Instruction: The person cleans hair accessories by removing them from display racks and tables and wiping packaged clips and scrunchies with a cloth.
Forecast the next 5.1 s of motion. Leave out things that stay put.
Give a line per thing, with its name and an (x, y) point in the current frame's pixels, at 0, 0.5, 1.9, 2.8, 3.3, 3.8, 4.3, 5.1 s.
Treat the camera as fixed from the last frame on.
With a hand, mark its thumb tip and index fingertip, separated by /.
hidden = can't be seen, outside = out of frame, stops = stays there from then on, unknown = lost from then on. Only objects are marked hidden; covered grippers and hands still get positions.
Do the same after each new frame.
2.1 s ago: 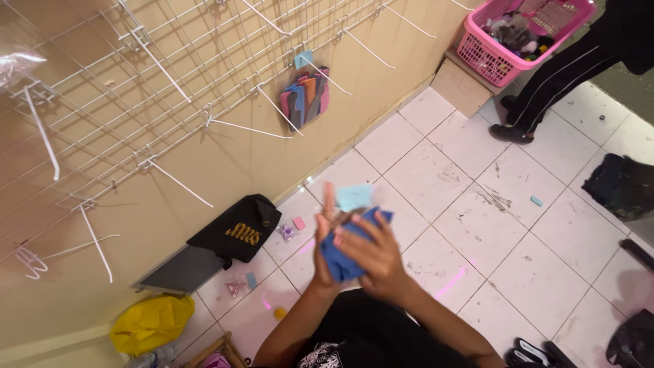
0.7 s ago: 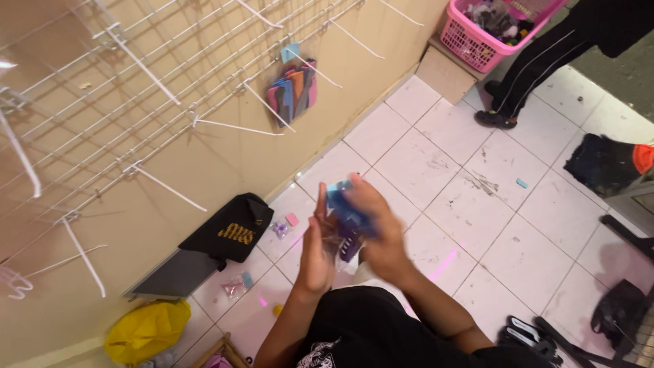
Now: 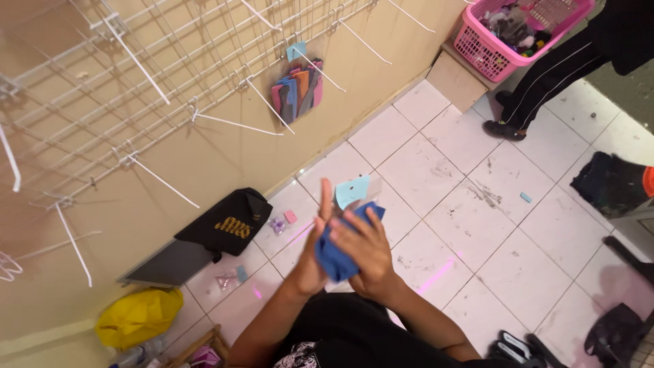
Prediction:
clear packet of purple hair clips with light blue header: (352, 208) (336, 209) (301, 221) (294, 212) (275, 231) (251, 218) (247, 247) (278, 249)
blue cloth: (343, 243) (334, 239) (353, 244) (356, 245) (340, 248) (287, 189) (237, 245) (272, 228)
left hand: (315, 216)/(323, 178) (306, 229)/(308, 188) (226, 226)/(242, 180) (233, 226)/(262, 201) (215, 238)/(254, 206) (222, 231)/(249, 205) (225, 257)/(247, 225) (254, 247)/(280, 219)
right hand: (351, 246)/(342, 229) (345, 240)/(337, 224) (374, 218)/(344, 211) (367, 226)/(345, 202) (348, 225)/(327, 224) (286, 193)/(278, 162) (244, 249)/(210, 238) (282, 216)/(255, 193)

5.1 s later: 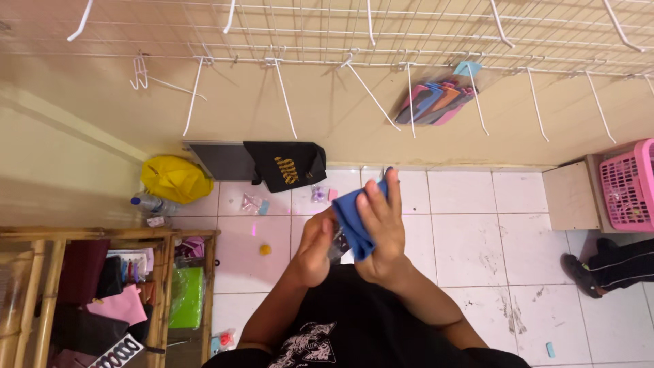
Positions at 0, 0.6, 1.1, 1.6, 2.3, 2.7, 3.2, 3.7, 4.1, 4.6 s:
clear packet of purple hair clips with light blue header: (342, 235) (362, 194) (361, 218) (348, 198) (348, 227) (351, 210) (355, 188) (376, 197) (374, 238) (362, 203)
blue cloth: (357, 218) (355, 226) (371, 207) (364, 216) (353, 200) (355, 214) (356, 240) (371, 260) (398, 219) (449, 244)
left hand: (328, 219)/(360, 211) (344, 197)/(372, 170) (338, 200)/(363, 179) (319, 187)/(348, 163) (315, 206)/(366, 183) (359, 238)/(374, 180) (319, 178)/(345, 153) (337, 179)/(366, 154) (366, 198)/(398, 185) (338, 177)/(364, 159)
right hand: (367, 212)/(371, 181) (363, 227)/(360, 204) (383, 221)/(371, 190) (378, 235)/(352, 219) (362, 217)/(349, 192) (346, 229)/(350, 214) (360, 248)/(344, 246) (364, 283)/(353, 269) (408, 230)/(413, 204) (454, 249)/(448, 227)

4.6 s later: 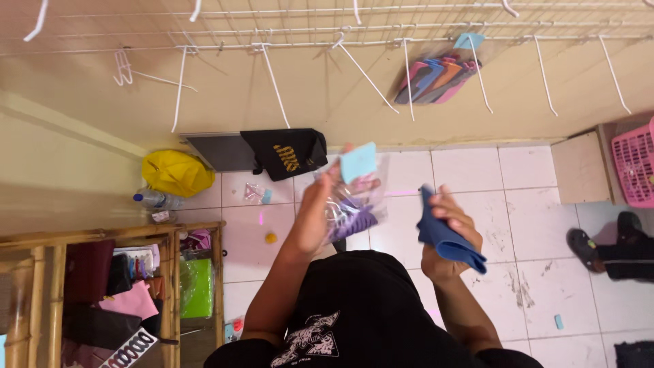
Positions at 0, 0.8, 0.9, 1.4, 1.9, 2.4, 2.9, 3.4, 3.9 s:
clear packet of purple hair clips with light blue header: (354, 196) (379, 219) (375, 203) (366, 218) (353, 190) (376, 193) (366, 183) (407, 123) outside
blue cloth: (446, 234) (415, 202) (395, 210) (424, 239) (422, 226) (439, 204) (399, 236) (394, 188) (605, 8)
left hand: (325, 172)/(354, 150) (361, 185)/(393, 170) (353, 182)/(385, 165) (332, 194)/(370, 178) (313, 179)/(351, 166) (350, 195)/(377, 172) (312, 168)/(353, 147) (372, 139)/(402, 88) outside
right hand: (451, 240)/(444, 216) (421, 207)/(417, 187) (403, 217)/(391, 200) (439, 223)/(405, 200) (433, 211)/(403, 189) (448, 212)/(447, 179) (426, 228)/(385, 194) (404, 194)/(397, 181) outside

